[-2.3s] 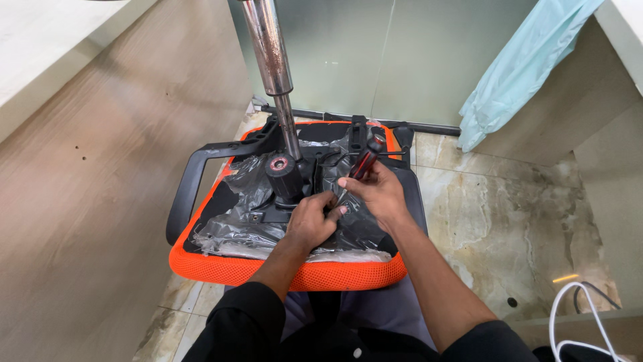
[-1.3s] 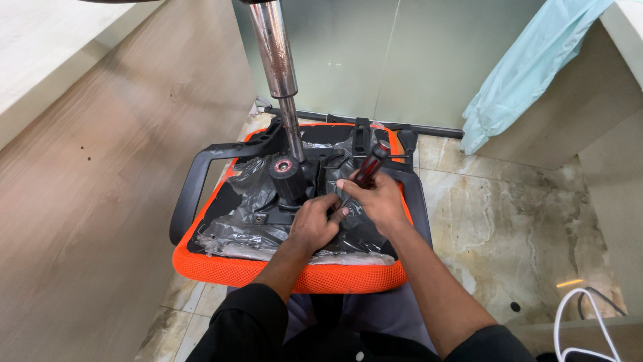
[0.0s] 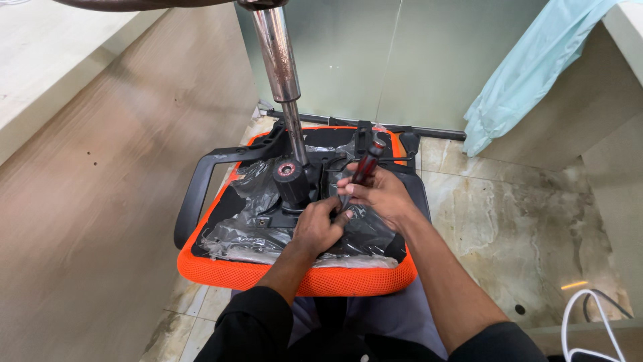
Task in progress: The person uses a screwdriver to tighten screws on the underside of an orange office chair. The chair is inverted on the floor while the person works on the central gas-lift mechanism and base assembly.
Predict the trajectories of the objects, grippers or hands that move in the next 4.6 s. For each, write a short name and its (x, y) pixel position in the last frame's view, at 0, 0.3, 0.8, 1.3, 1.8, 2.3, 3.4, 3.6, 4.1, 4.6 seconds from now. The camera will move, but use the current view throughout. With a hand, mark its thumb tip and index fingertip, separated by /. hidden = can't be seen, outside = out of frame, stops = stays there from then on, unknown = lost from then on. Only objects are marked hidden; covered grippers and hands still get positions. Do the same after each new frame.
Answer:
right hand: (349, 186)/(349, 169) (347, 186)/(346, 172) (350, 184)/(354, 173) (347, 192)/(346, 175) (343, 185)/(343, 173) (348, 183)/(347, 174) (341, 186)/(345, 171) (338, 185)/(349, 188) (344, 185)/(350, 184) (338, 189)/(340, 178)

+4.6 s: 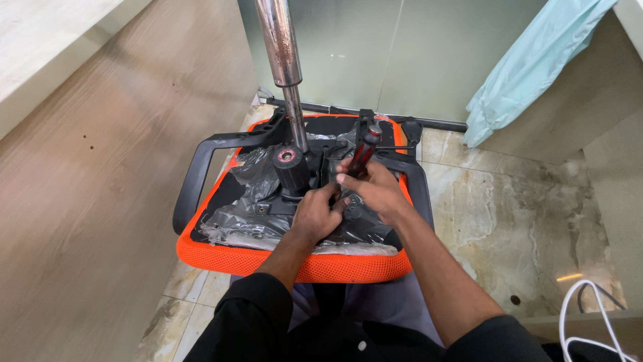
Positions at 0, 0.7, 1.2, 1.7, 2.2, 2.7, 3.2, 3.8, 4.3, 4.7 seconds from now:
red and black screwdriver: (358, 163) (361, 162) (361, 162) (362, 163) (364, 164) (363, 163) (364, 163) (377, 172) (376, 176) (361, 160)
right hand: (338, 176)/(341, 166) (339, 169)/(351, 166) (344, 171)/(350, 164) (342, 173)/(352, 169) (341, 168)/(354, 168) (341, 169)/(353, 170) (341, 173)/(355, 171) (360, 170)/(363, 175) (357, 176)/(364, 178) (353, 170)/(352, 154)

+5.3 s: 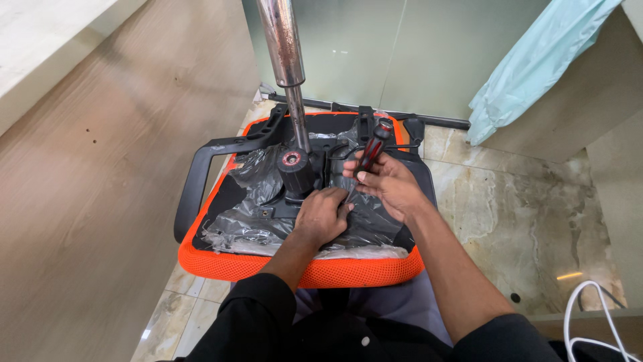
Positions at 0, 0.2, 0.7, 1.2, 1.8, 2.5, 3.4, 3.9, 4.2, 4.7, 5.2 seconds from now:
red and black screwdriver: (366, 162) (370, 163) (368, 161) (367, 161) (374, 167) (360, 162) (367, 162) (363, 163) (376, 170) (379, 169) (374, 166)
right hand: (357, 174)/(359, 159) (347, 174)/(360, 167) (347, 178)/(356, 166) (347, 175)/(356, 164) (351, 168)/(360, 173) (352, 174)/(357, 161) (357, 173)/(356, 163) (358, 175)/(356, 161) (351, 171)/(368, 179) (352, 174)/(363, 176) (352, 178)/(360, 174)

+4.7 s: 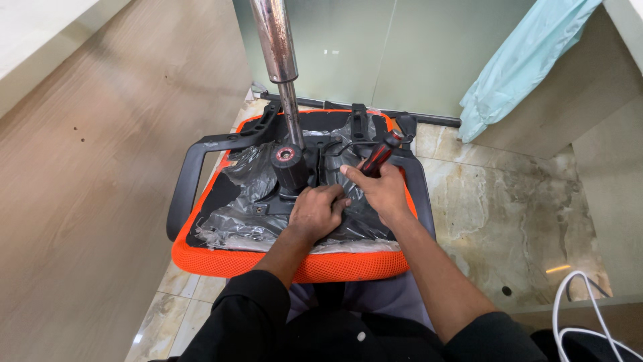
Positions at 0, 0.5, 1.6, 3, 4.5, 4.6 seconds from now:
right hand: (345, 170)/(356, 172) (345, 173)/(353, 170) (354, 172)/(351, 161) (343, 171)/(350, 172) (349, 176)/(348, 158) (347, 176)/(346, 163)

